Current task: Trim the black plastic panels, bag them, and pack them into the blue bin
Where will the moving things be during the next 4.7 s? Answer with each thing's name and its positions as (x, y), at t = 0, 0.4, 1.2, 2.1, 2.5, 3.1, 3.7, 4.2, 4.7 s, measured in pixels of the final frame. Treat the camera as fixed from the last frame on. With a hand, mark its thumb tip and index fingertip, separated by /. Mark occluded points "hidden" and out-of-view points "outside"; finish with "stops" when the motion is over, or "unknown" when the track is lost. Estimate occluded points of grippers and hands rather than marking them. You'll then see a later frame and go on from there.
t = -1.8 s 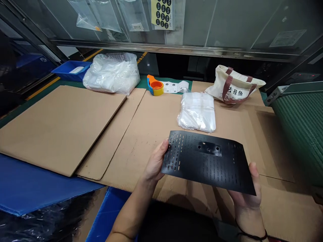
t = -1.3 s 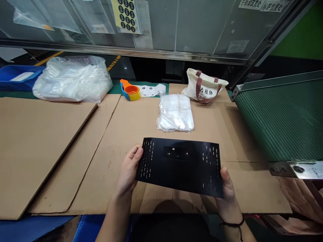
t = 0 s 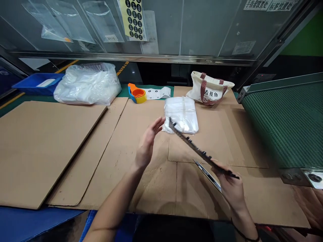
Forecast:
black slotted plastic panel: (202, 153) (230, 145) (205, 146) (192, 140) (196, 143) (187, 151) (175, 154) (180, 143) (173, 139)
clear plastic bag: hidden hidden hidden (171, 116) (167, 116) (172, 124) (166, 131) (181, 139) (180, 136)
left hand: (154, 131)/(164, 121) (176, 126)/(179, 123) (176, 123)/(173, 124) (173, 103)/(173, 105) (165, 108)/(165, 112) (180, 127)/(181, 121) (183, 139)/(187, 129) (192, 172)/(199, 159) (165, 187)/(155, 163)
right hand: (212, 167)/(208, 162) (236, 166)/(232, 167) (212, 165)/(207, 164) (197, 154)/(195, 159) (204, 160)/(201, 165) (195, 165)/(194, 163) (183, 166)/(183, 162) (183, 169)/(181, 169) (169, 167)/(168, 158)

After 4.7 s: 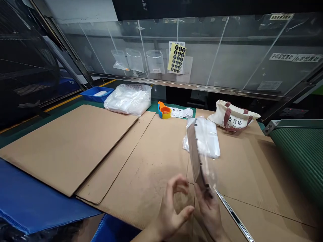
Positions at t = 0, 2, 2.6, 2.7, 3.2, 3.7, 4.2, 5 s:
black slotted plastic panel: (197, 158) (155, 161) stops
black slotted plastic panel: hidden outside hidden hidden hidden (188, 198) (190, 204) (188, 210)
clear plastic bag: (201, 157) (155, 165) stops
silver utility knife: (234, 215) (234, 215) (234, 215) (234, 215) (234, 215) (228, 205) (230, 195) (210, 177)
right hand: (194, 186)/(192, 177) outside unknown

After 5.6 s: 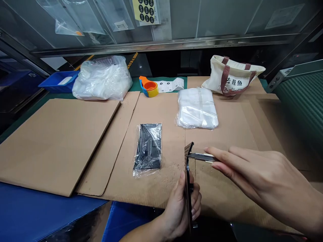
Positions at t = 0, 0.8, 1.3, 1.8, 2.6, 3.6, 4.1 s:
black slotted plastic panel: (189, 188) (190, 187) (190, 170) (201, 170) (212, 167) (205, 170) (203, 166)
silver utility knife: (206, 158) (207, 157) (236, 153) hidden hidden hidden hidden
left hand: (182, 172)/(190, 187) (183, 171)/(192, 187) (169, 160)/(165, 151) (194, 181)/(187, 162) (165, 159)/(179, 157) (173, 169)/(162, 145) (176, 176)/(162, 146)
right hand: (219, 168)/(207, 152) (220, 166)/(210, 153) (230, 157)/(225, 148) (244, 164)/(224, 166) (254, 155)/(235, 154) (228, 182)/(269, 158) (229, 173)/(253, 148)

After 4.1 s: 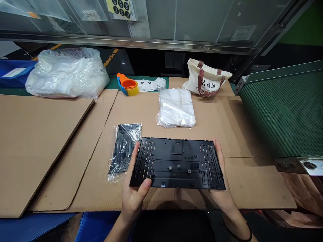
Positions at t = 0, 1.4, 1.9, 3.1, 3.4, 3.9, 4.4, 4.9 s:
black slotted plastic panel: (178, 163) (223, 139) (214, 140) (192, 137) (204, 133) (201, 134) (196, 142) (185, 142)
clear plastic bag: hidden hidden hidden (168, 115) (169, 114) (158, 99) (164, 109) (167, 114)
left hand: (148, 175)/(136, 147) (172, 119)/(175, 123) (175, 119)/(170, 120) (171, 99)/(171, 103) (171, 105)/(170, 104) (147, 78)/(140, 83) (170, 103)/(169, 108) (174, 122)/(181, 113)
right hand: (200, 168)/(218, 143) (227, 163)/(227, 163) (218, 162)/(218, 160) (197, 156)/(194, 158) (205, 154)/(202, 150) (202, 153)/(200, 153) (212, 160)/(207, 156) (194, 156)/(195, 153)

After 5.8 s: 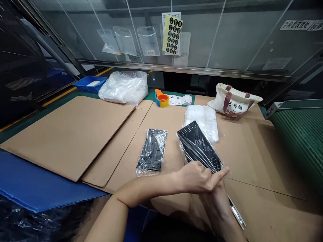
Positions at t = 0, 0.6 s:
black slotted plastic panel: (198, 150) (189, 147)
clear plastic bag: (199, 149) (191, 150)
left hand: (210, 175)/(227, 169) (189, 158)/(195, 153)

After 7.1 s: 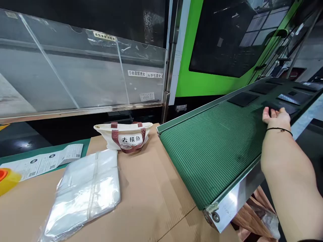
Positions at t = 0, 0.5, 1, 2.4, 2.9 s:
black slotted plastic panel: hidden (273, 85) (179, 209) hidden hidden

